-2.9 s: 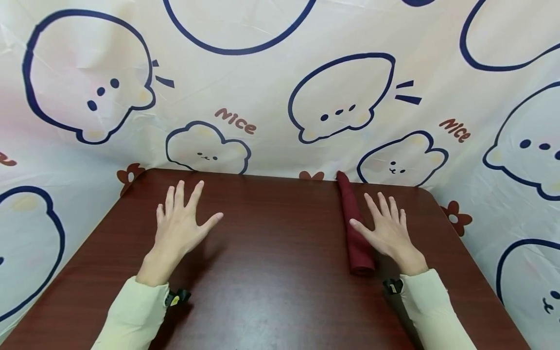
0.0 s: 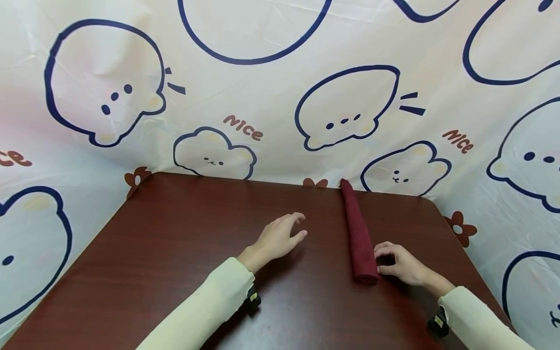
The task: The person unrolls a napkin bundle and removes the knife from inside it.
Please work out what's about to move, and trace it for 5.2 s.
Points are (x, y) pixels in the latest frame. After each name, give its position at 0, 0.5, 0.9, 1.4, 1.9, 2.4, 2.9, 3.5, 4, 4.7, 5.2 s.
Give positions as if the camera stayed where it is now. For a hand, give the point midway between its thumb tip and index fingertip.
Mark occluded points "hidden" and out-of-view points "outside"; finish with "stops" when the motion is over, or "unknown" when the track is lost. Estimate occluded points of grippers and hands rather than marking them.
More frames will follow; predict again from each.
dark red cloth napkin: (359, 234) (359, 234) (359, 234) (359, 234) (359, 234) (359, 227) (360, 230) (357, 230) (348, 234) (348, 235) (346, 226)
left hand: (300, 225) (308, 235) (315, 237) (338, 239) (354, 245) (371, 255) (373, 260) (363, 263) (344, 261) (346, 260) (366, 254)

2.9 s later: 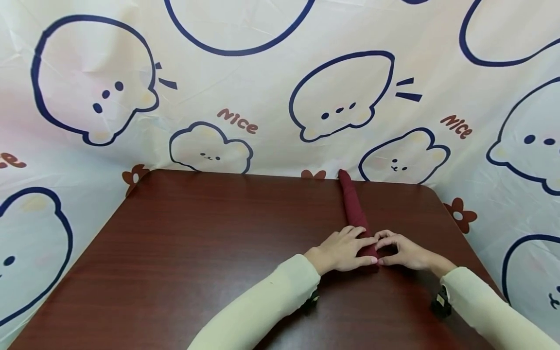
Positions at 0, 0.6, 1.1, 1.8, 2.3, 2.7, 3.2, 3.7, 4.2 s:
dark red cloth napkin: (358, 221) (355, 221) (346, 225) (346, 227) (344, 217) (341, 218) (337, 220) (331, 226) (331, 232)
left hand: (372, 250) (362, 254) (343, 252) (344, 251) (364, 244) (354, 249) (344, 247) (330, 246) (323, 245)

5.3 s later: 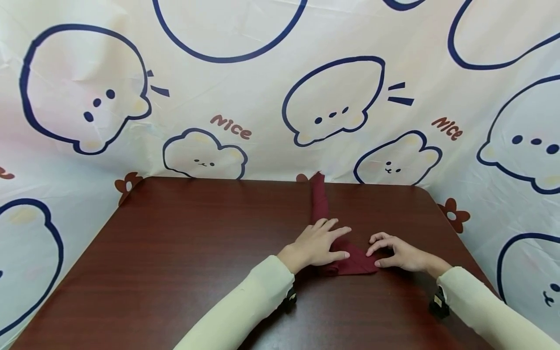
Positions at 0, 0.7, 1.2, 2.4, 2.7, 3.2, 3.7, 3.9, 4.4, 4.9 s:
dark red cloth napkin: (327, 233) (326, 235) (323, 238) (317, 239) (317, 240) (320, 239) (319, 240) (318, 240) stops
left hand: (344, 241) (327, 248) (317, 246) (299, 245) (300, 245) (316, 239) (312, 245) (310, 245) (303, 244) (297, 243)

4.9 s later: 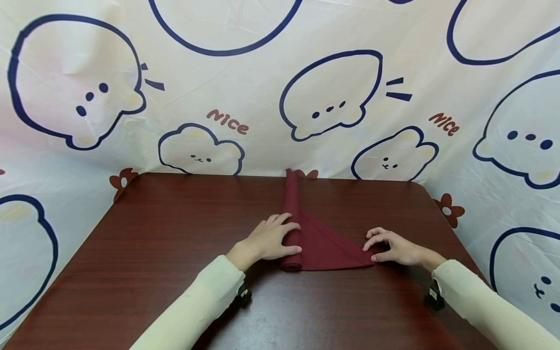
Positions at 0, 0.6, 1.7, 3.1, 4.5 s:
dark red cloth napkin: (312, 235) (306, 235) (305, 235) (304, 235) (298, 233)
left hand: (295, 239) (282, 238) (283, 231) (288, 237) (264, 234)

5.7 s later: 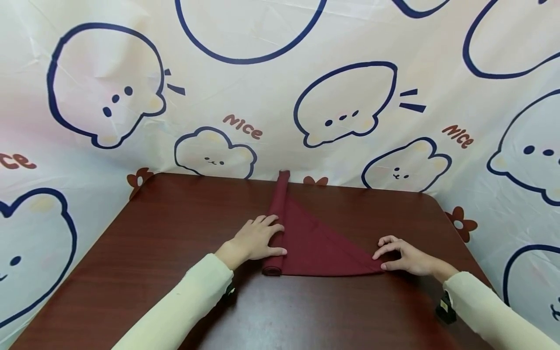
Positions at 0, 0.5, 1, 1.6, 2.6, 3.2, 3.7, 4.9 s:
left hand: (280, 241) (274, 239) (266, 238) (258, 238) (258, 237) (263, 232) (275, 237) (258, 241)

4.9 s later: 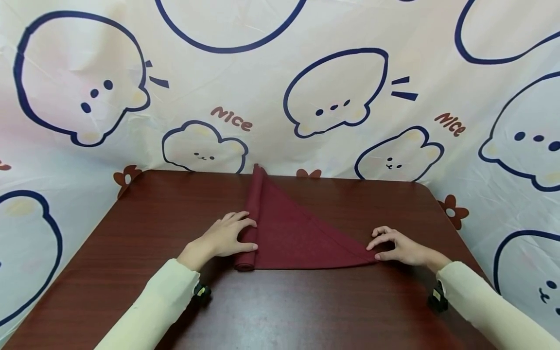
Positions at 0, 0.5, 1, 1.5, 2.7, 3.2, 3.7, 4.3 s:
dark red cloth napkin: (288, 231) (284, 231) (281, 231) (282, 231) (277, 231) stops
left hand: (251, 237) (238, 234) (232, 234) (239, 230) (227, 232) (220, 231) (221, 230) (225, 225)

